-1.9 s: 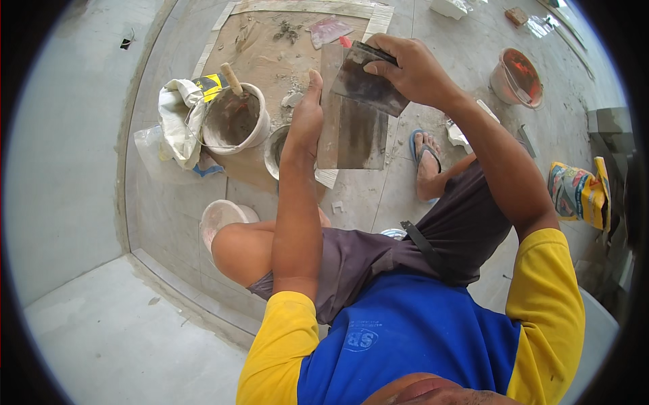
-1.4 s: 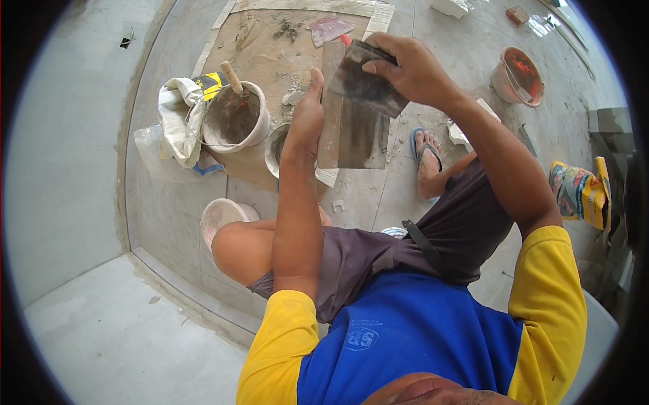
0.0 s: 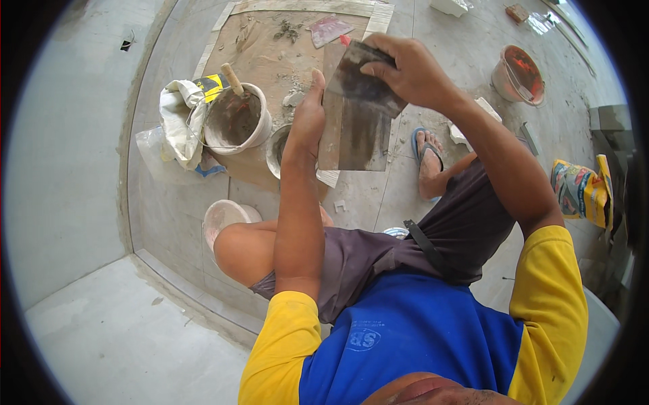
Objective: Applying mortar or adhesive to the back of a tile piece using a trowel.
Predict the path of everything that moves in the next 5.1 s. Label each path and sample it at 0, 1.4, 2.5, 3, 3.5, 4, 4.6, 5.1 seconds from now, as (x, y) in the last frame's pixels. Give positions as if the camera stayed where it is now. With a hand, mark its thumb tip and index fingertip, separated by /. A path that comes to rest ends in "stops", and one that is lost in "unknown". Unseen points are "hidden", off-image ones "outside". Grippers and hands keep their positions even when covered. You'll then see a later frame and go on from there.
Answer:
small metal scraper with black grip: (369, 78) (365, 84) (364, 92) (362, 104) (360, 111) (363, 99) (362, 110) (362, 102)
right hand: (366, 67)/(365, 50) (362, 80)/(361, 64) (360, 92)/(354, 73) (359, 91)/(356, 74) (358, 95)/(353, 75) (359, 93)/(356, 74) (358, 100)/(352, 82) (357, 96)/(351, 76)

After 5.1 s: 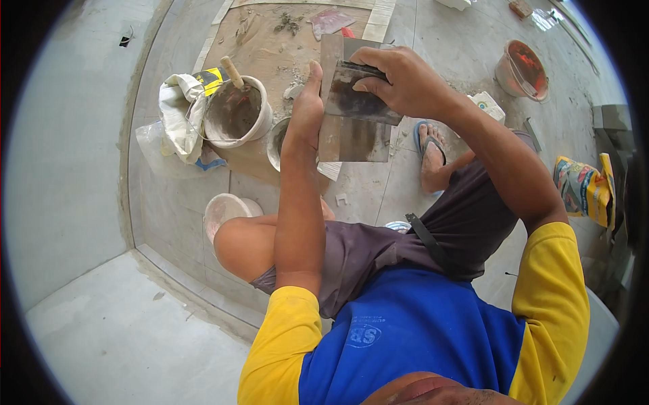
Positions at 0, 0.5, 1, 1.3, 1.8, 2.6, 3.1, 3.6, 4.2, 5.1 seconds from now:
small metal scraper with black grip: (364, 93) (366, 97) (372, 56) (371, 65) (380, 48) (373, 65) (370, 71) (371, 72) (366, 72) (366, 82)
left hand: (313, 65)/(351, 70) (312, 64)/(352, 71) (300, 60)/(344, 69) (297, 61)/(342, 67) (300, 60)/(343, 67) (302, 59)/(348, 65) stops
right hand: (359, 88)/(353, 67) (362, 88)/(357, 69) (377, 46)/(380, 27) (372, 47)/(375, 31) (383, 30)/(390, 20) (373, 48)/(376, 35) (371, 53)/(372, 40) (370, 51)/(373, 38) (368, 54)/(368, 38) (368, 71)/(363, 52)

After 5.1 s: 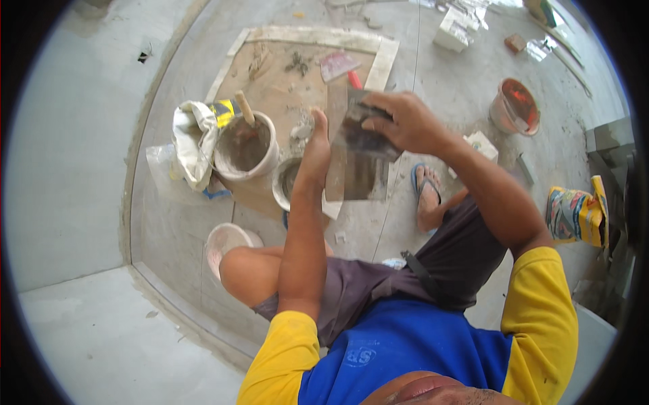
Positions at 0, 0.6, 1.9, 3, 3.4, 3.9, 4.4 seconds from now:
large rectangular steel trowel with wooden handle: (357, 148) (350, 132) (355, 125) (360, 129) stops
small metal scraper with black grip: (369, 130) (384, 96) (397, 82) (390, 98) stops
left hand: (315, 109)/(353, 114) (333, 105)/(348, 117) (357, 121)/(348, 122) (369, 126)/(356, 126) stops
right hand: (371, 120)/(368, 102) (389, 92)/(402, 83) (402, 78)/(412, 72) (393, 105)/(404, 94) stops

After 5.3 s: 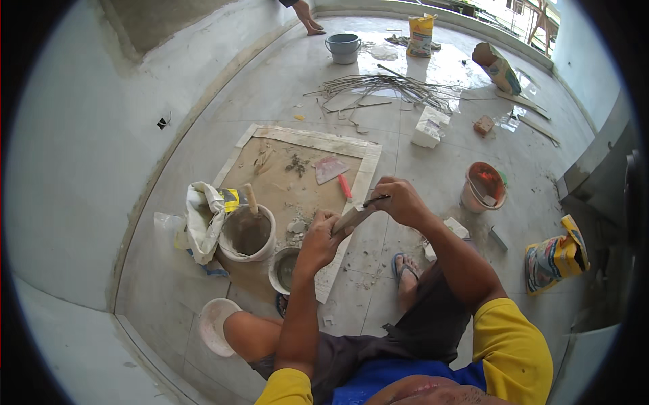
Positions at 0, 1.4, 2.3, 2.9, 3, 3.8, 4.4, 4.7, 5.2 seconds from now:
large rectangular steel trowel with wooden handle: (347, 223) (320, 231) (306, 210) (311, 231) (313, 224) (274, 106) (275, 160) (289, 66) outside
small metal scraper with black grip: (373, 202) (331, 235) (319, 218) (317, 186) (316, 180) (312, 127) (309, 84) (308, 73) (442, 5)
left hand: (352, 230)/(341, 223) (319, 228)/(309, 217) (305, 215)/(291, 204) (319, 238)/(313, 222) (314, 231)/(307, 219) (282, 98)/(257, 95) (256, 139)/(248, 153) (286, 50)/(281, 62) outside
right hand: (374, 207)/(375, 200) (356, 204)/(357, 181) (410, 254)/(399, 259) (418, 244)/(402, 255) (420, 244)/(403, 256) (516, 255)/(498, 282) (491, 178)/(495, 219) (477, 115)/(481, 138) outside/(454, 15)

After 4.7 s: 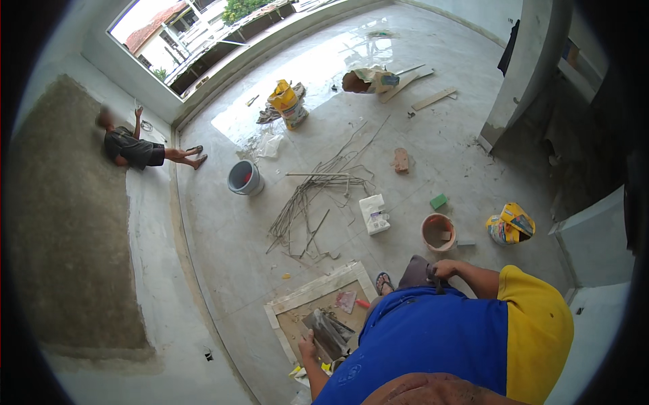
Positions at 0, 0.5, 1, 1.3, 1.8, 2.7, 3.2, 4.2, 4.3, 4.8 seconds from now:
large rectangular steel trowel with wooden handle: (323, 334) (351, 222) (386, 145) (404, 107) (400, 55) (412, 87) (428, 48) (460, 42) (466, 37) (499, 27)
small metal scraper with black grip: (337, 330) (371, 224) (423, 134) (415, 112) (406, 59) hidden hidden hidden hidden (502, 29)
left hand: (311, 330)/(310, 329) (344, 211)/(342, 209) (382, 133)/(376, 136) (407, 101)/(399, 101) (405, 53)/(400, 51) (418, 89)/(409, 90) (433, 48)/(425, 47) (465, 44)/(458, 43) (470, 38)/(463, 37) (501, 26)/(498, 27)
right hand: (428, 280)/(434, 277) (387, 221)/(384, 225) (429, 131)/(432, 141) (422, 109)/(426, 120) (452, 98)/(455, 108) (472, 63)/(474, 67) (484, 67)/(488, 75) (508, 51)/(508, 55) (514, 52)/(515, 58) (523, 48)/(525, 56)

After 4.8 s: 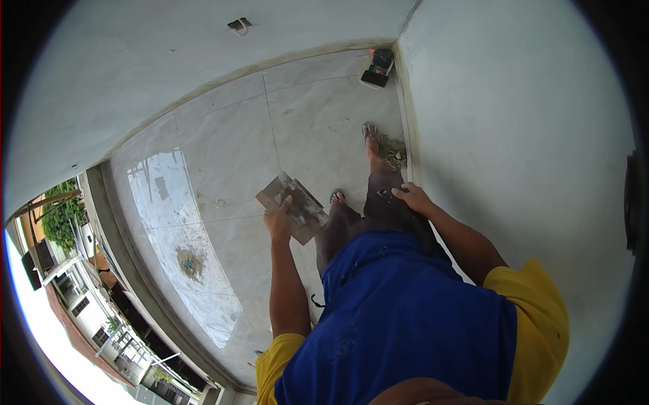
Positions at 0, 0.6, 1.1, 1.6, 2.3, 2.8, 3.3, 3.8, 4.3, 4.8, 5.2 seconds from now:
large rectangular steel trowel with wooden handle: (291, 208) (366, 206) (370, 199) (372, 189) (375, 185) (376, 181) (377, 177) (379, 176) (380, 173) stops
small metal scraper with black grip: (304, 206) (374, 205) (378, 198) (380, 187) (382, 183) (383, 179) (385, 175) (387, 173) (388, 170) stops
left hand: (291, 198)/(286, 197) (365, 197)/(347, 200) (370, 193)/(353, 196) (373, 184)/(355, 187) (375, 180)/(358, 183) (376, 176)/(360, 180) (378, 173)/(361, 176) (380, 170)/(363, 176) (381, 167)/(365, 173) stops
right hand: (394, 192)/(405, 187) (392, 103)/(392, 93) (382, 87)/(381, 78) (383, 80)/(384, 70) (387, 79)/(390, 69) (385, 78)/(386, 69) (387, 76)/(387, 65) (388, 74)/(388, 62) (388, 73)/(388, 61) (389, 70)/(389, 58) (410, 106)/(408, 92)

